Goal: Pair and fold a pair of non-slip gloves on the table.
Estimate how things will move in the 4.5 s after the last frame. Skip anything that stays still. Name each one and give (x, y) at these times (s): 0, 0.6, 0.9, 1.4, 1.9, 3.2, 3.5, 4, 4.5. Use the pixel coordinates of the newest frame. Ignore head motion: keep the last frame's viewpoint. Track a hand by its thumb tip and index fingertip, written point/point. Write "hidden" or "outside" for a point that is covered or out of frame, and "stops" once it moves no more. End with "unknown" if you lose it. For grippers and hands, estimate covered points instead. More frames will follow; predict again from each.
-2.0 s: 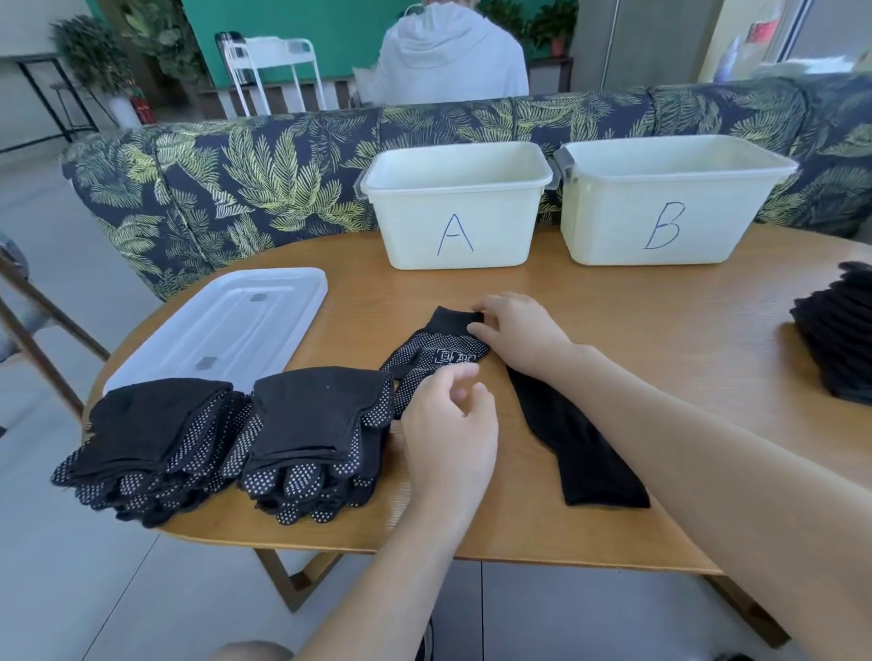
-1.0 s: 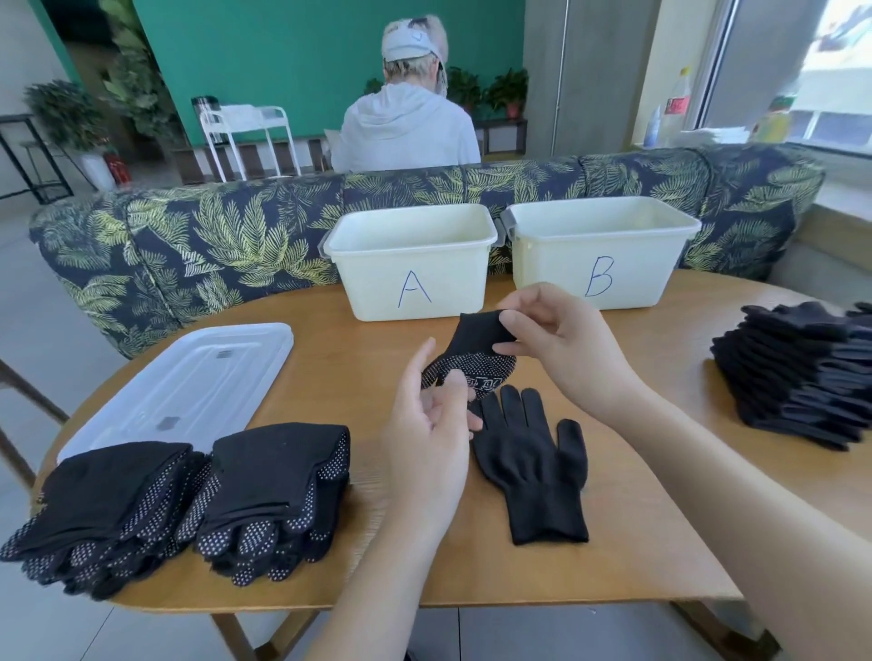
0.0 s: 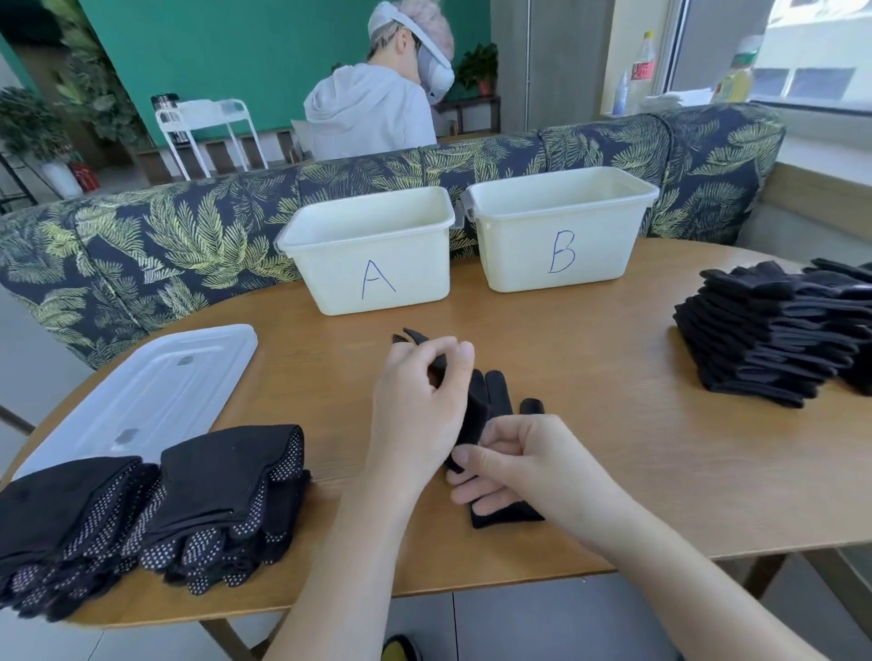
black dotted non-slip glove: (463, 402) (507, 441) (492, 428) (487, 433) (487, 441) (486, 444) (487, 445) (480, 441) (477, 439)
left hand: (461, 344)/(469, 343) (515, 404)/(526, 388) (530, 510)/(511, 451) (500, 484)/(500, 466) (511, 510)/(509, 492) (500, 516)/(499, 501) (510, 523)/(509, 508) (445, 438)/(452, 416) (441, 402)/(451, 380)
right hand: (458, 454)/(465, 468) (521, 461)/(529, 455) (528, 454)/(528, 455) (528, 446)/(536, 412) (529, 439)/(528, 418) (537, 413)/(529, 404) (531, 418)/(524, 409) (488, 483)/(486, 444) (489, 487)/(484, 442)

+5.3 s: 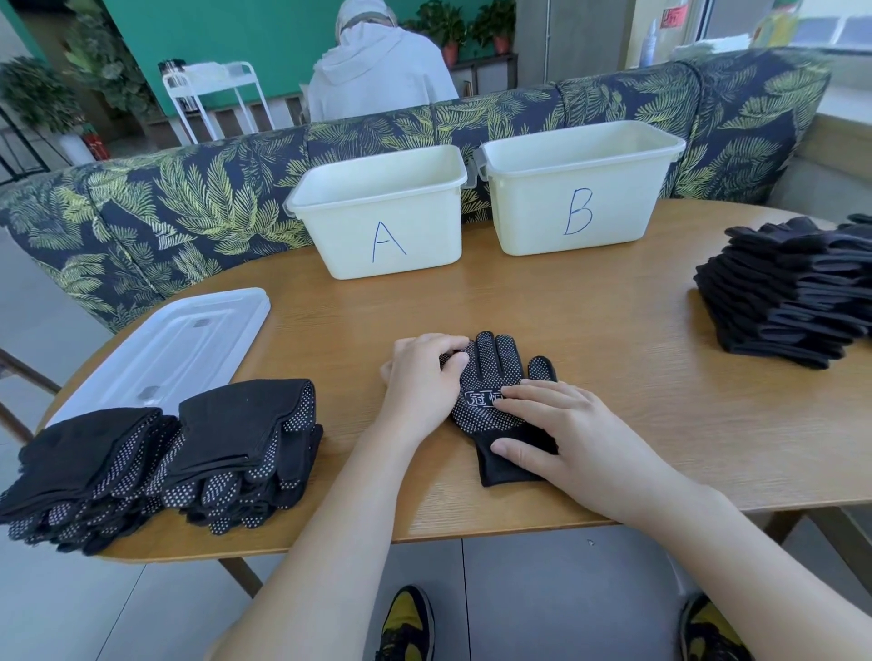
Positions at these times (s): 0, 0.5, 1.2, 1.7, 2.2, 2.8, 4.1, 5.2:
black dotted non-slip glove: (488, 395) (492, 399) (500, 407) (503, 408) (517, 438) (507, 420) (498, 431) (509, 436)
black non-slip glove: hidden hidden hidden (514, 452) (525, 449) (509, 428) (498, 438) (512, 442)
left hand: (462, 347)/(473, 337) (479, 355)/(484, 340) (506, 488)/(502, 449) (524, 475)/(509, 441) (502, 430)/(508, 418) (475, 395)/(466, 356) (485, 407)/(498, 403) (483, 408)/(496, 406)
right hand: (498, 442)/(492, 400) (501, 442)/(491, 398) (550, 478)/(535, 455) (549, 445)/(543, 448) (547, 444)/(572, 460) (517, 388)/(523, 391) (512, 434)/(512, 427) (532, 431)/(579, 484)

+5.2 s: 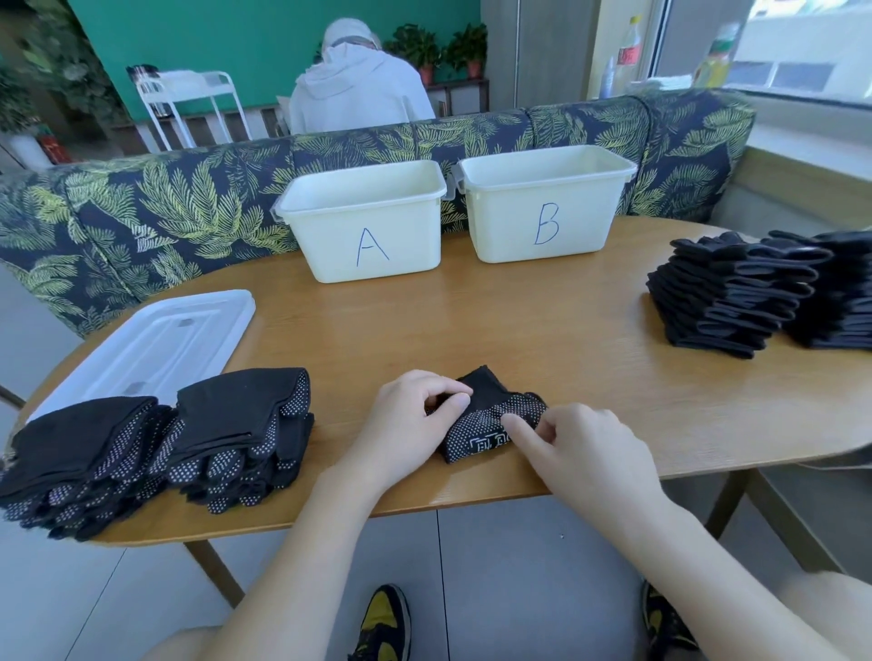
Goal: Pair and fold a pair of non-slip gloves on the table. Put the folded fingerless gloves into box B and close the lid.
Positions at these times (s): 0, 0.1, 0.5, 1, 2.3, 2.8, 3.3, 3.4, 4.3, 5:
black dotted non-slip glove: (488, 416) (489, 421) (492, 437) (488, 427) (3, 426) (102, 409) (120, 412) (92, 409) (92, 409) hidden
black non-slip glove: (490, 421) (492, 425) (498, 437) (495, 427) (167, 386) (204, 391) (211, 398) (213, 398) hidden hidden
left hand: (464, 393)/(476, 392) (467, 401)/(475, 396) (468, 418)/(478, 415) (475, 427)/(492, 413) (155, 384)/(156, 353) (187, 388)/(190, 363) (185, 391)/(189, 365) (164, 378)/(176, 355) (317, 279)/(322, 255) (544, 164)/(513, 157)
right hand: (508, 410)/(550, 455) (513, 403)/(546, 442) (512, 416)/(545, 440) (504, 403)/(523, 400) (216, 379)/(233, 373) (232, 381)/(248, 384) (246, 370)/(296, 365) (239, 351)/(264, 326) (361, 290)/(370, 272) (578, 183)/(584, 172)

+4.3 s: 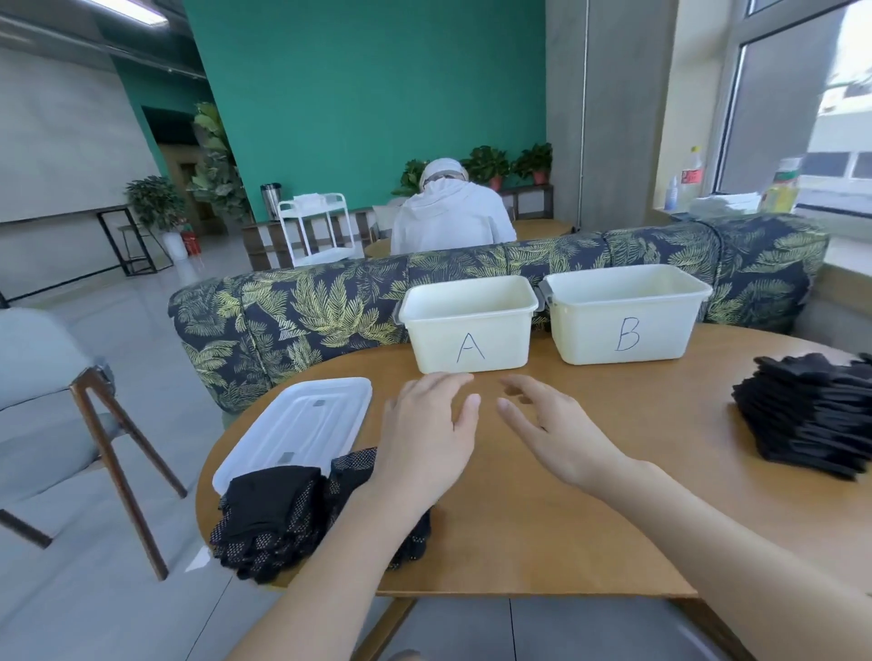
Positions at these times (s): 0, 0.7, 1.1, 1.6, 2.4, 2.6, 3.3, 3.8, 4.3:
white plastic box labeled B: (625, 315) (625, 315) (625, 311) (631, 333) (584, 422) (576, 427) (556, 434) stops
left hand: (474, 391)/(472, 371) (632, 292)/(602, 282) (619, 293)/(605, 303) (624, 312)/(610, 327) (568, 434)/(569, 438) (574, 445)/(566, 446) outside outside outside
right hand: (500, 399)/(498, 381) (663, 307)/(667, 296) (650, 303)/(652, 292) (669, 315)/(663, 317) (668, 447)/(656, 421) (667, 456)/(652, 432) outside outside outside

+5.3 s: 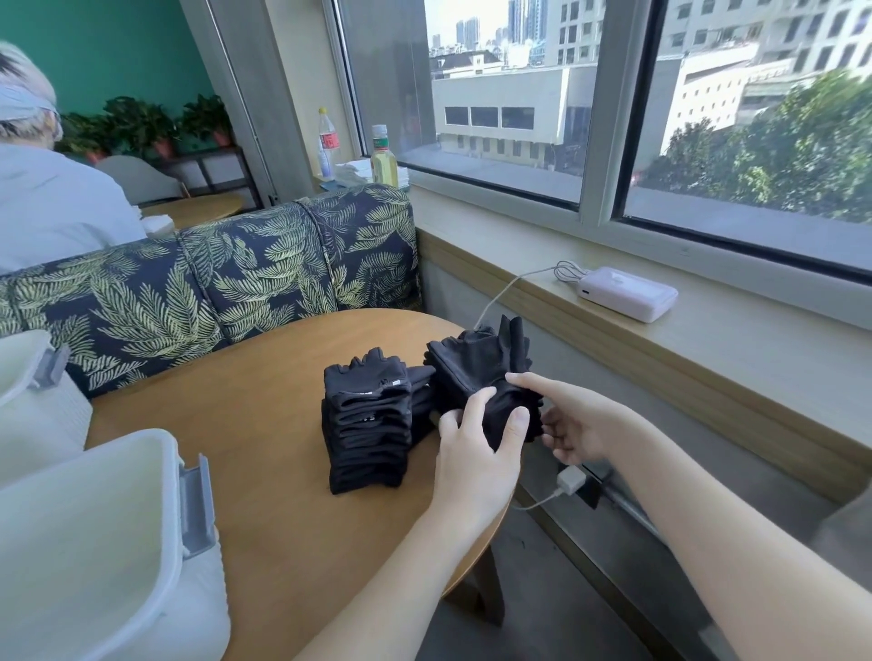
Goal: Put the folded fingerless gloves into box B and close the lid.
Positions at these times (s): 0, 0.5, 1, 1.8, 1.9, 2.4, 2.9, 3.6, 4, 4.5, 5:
white plastic box labeled B: (102, 559) (102, 559) (102, 559) (102, 559) (102, 559) (102, 559) (102, 559) (102, 559) (102, 559) (102, 559) (130, 559)
stack of black fingerless gloves: (485, 382) (494, 383) (520, 393) (536, 379) (531, 365) (133, 388) outside (130, 571) (147, 528) (180, 484) (186, 484)
left hand: (520, 406)/(496, 383) (488, 386)/(497, 388) (514, 397)/(527, 396) (544, 404)/(545, 391) (537, 389)/(532, 373) (73, 417)/(13, 334) outside (42, 612)/(85, 540) (85, 560)/(123, 489) (128, 502)/(147, 460) (158, 480)/(159, 452)
right hand: (505, 382)/(527, 419) (508, 382)/(514, 396) (533, 406)/(526, 412) (566, 413)/(550, 365) (564, 406)/(545, 351) (109, 323)/(123, 317) outside (41, 578)/(151, 525) (116, 517)/(169, 484) (147, 443)/(168, 408) (136, 416)/(137, 389)

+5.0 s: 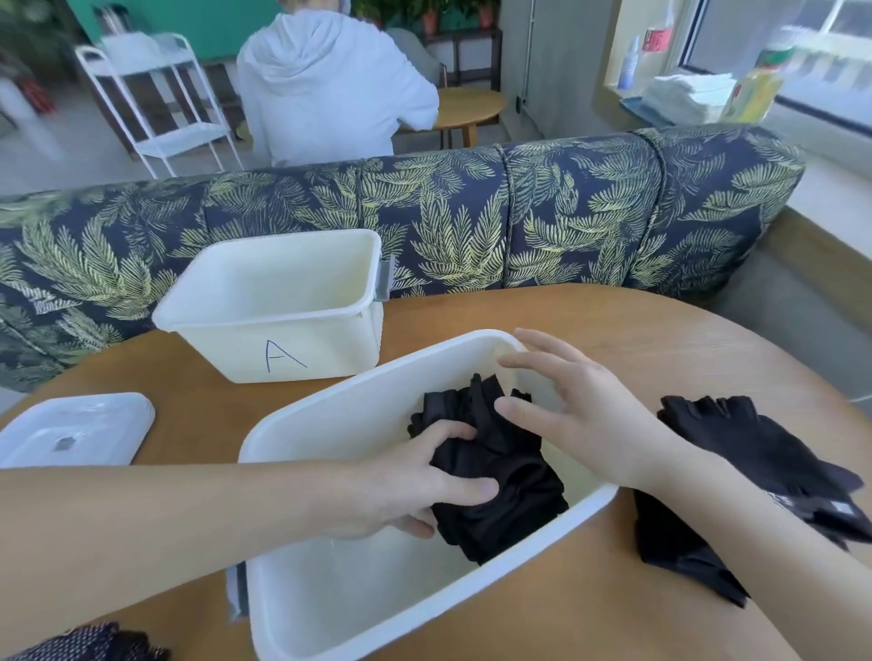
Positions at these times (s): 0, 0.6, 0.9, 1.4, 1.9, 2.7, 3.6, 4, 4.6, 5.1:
white plastic box labeled B: (422, 504) (418, 476) (420, 475) (419, 483) (390, 466) stops
stack of black fingerless gloves: (749, 484) (749, 484) (749, 484) (749, 484) (749, 484) (743, 515) (731, 515) (776, 531) (743, 530) (763, 548)
left hand: (500, 481)/(483, 428) (513, 495)/(494, 424) (516, 440)/(507, 398) (538, 423)/(547, 394) (832, 442)/(808, 391) (796, 540)/(667, 417) (745, 475)/(616, 412) (827, 503)/(662, 434) (783, 577)/(672, 467) (802, 543)/(686, 465)
right hand: (499, 403)/(492, 362) (519, 397)/(518, 361) (530, 380)/(514, 371) (579, 371)/(549, 397) (871, 421)/outside (777, 524)/(773, 517) (789, 508)/(795, 522) outside/(792, 575) (793, 571)/(758, 573) (809, 555)/(769, 560)

